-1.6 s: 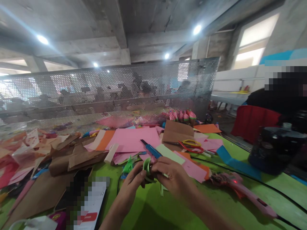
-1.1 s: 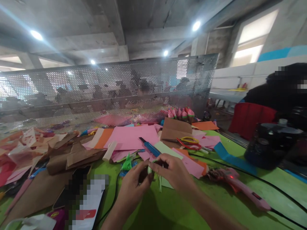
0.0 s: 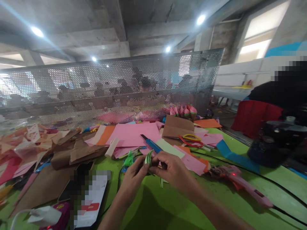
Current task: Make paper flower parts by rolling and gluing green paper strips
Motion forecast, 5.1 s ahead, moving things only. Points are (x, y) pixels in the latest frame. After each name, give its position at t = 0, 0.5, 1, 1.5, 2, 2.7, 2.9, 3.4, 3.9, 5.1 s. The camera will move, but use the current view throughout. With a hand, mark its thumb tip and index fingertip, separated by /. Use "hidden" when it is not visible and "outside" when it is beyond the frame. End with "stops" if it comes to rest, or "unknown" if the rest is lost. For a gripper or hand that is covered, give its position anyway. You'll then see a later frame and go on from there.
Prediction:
rolled brown paper cone: (149, 173) (144, 174) (143, 175) (146, 173) (144, 169) (145, 171) (142, 173) (141, 174) (144, 173) hidden
left hand: (149, 163)/(152, 155) (146, 162)/(150, 159) (146, 161)/(150, 162) (146, 159)/(147, 153) (154, 168)/(152, 154) (146, 161)/(150, 155) (140, 157)/(151, 160) (141, 158)/(147, 169) (146, 161)/(151, 159) (150, 163)/(152, 156)
right hand: (150, 168)/(151, 169) (151, 168)/(154, 171) (151, 167)/(152, 170) (158, 160)/(153, 159) (155, 164)/(154, 165) (155, 166)/(156, 168) (155, 165)/(155, 167) (156, 165)/(157, 169) (158, 165)/(156, 168) (154, 169)/(153, 171)

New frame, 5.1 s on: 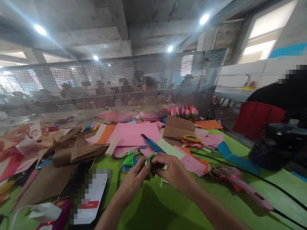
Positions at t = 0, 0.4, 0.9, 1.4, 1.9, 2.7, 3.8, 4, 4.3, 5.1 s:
left hand: (150, 163)/(152, 156) (149, 161)/(146, 153) (149, 164)/(151, 157) (150, 166)/(152, 160) (150, 165)/(151, 158) (149, 165)/(150, 161) (147, 166)/(148, 160) stops
right hand: (154, 169)/(152, 171) (150, 169)/(149, 172) (149, 172)/(155, 176) (149, 176)/(156, 178) (152, 173)/(154, 168) (150, 169)/(149, 171) (152, 167)/(151, 170) (153, 166)/(151, 167) (153, 168)/(151, 169) (157, 169)/(154, 171)

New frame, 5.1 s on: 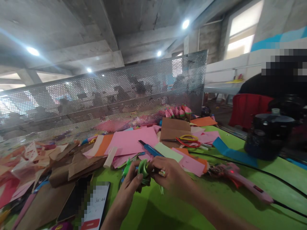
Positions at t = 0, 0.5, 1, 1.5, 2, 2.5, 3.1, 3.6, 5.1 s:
right hand: (154, 175)/(150, 177) (153, 173)/(146, 170) (151, 172)/(143, 171) (150, 172)/(144, 174) (152, 172)/(146, 174) (150, 169)/(146, 169) (150, 168)/(147, 169) (150, 172)/(147, 176) (153, 176)/(147, 174)

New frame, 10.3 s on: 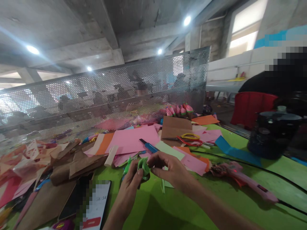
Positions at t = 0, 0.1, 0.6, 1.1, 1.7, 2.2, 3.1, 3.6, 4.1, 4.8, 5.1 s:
bunch of light green paper leaves: (143, 168) (144, 167) (151, 174) (155, 180) (159, 183) (157, 180) (156, 172) (154, 174) (155, 182) (156, 178) (156, 176)
left hand: (142, 167)/(145, 164) (143, 168)/(145, 164) (148, 177)/(147, 166) (153, 185)/(147, 170) (156, 190)/(149, 170) (155, 183)/(153, 169) (154, 177)/(155, 165) (150, 181)/(154, 167) (156, 186)/(155, 167) (150, 177)/(154, 166) (150, 177)/(153, 164)
right hand: (151, 169)/(149, 166) (151, 167)/(151, 165) (155, 172)/(151, 171) (160, 174)/(155, 173) (160, 174)/(154, 173) (159, 175)/(155, 175) (158, 174)/(159, 175) (157, 176)/(158, 176) (157, 171)/(159, 175) (157, 171)/(157, 173) (160, 174)/(152, 168)

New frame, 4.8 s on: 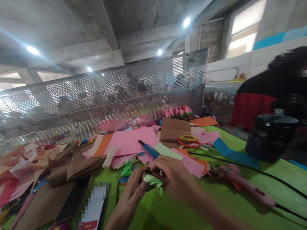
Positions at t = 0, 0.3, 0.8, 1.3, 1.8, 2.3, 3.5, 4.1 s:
bunch of light green paper leaves: (153, 181) (152, 179) (152, 188) (156, 210) outside stops
rolled brown paper cone: (145, 178) (143, 176) (142, 171) (131, 169) (133, 172) hidden (145, 174) (145, 174)
pink hot glue gun: (237, 178) (237, 178) (237, 178) (237, 178) (237, 178) (235, 170) (167, 166) (164, 168)
left hand: (147, 180)/(151, 169) (147, 180)/(150, 167) (141, 172)/(147, 166) (138, 169)/(136, 163) (144, 175)/(140, 168) unknown
right hand: (154, 174)/(154, 175) (157, 177)/(149, 171) (155, 174)/(145, 169) (164, 192)/(152, 189) (246, 184)/(243, 178) (245, 183)/(238, 175) (161, 179)/(156, 165) (157, 182)/(154, 167)

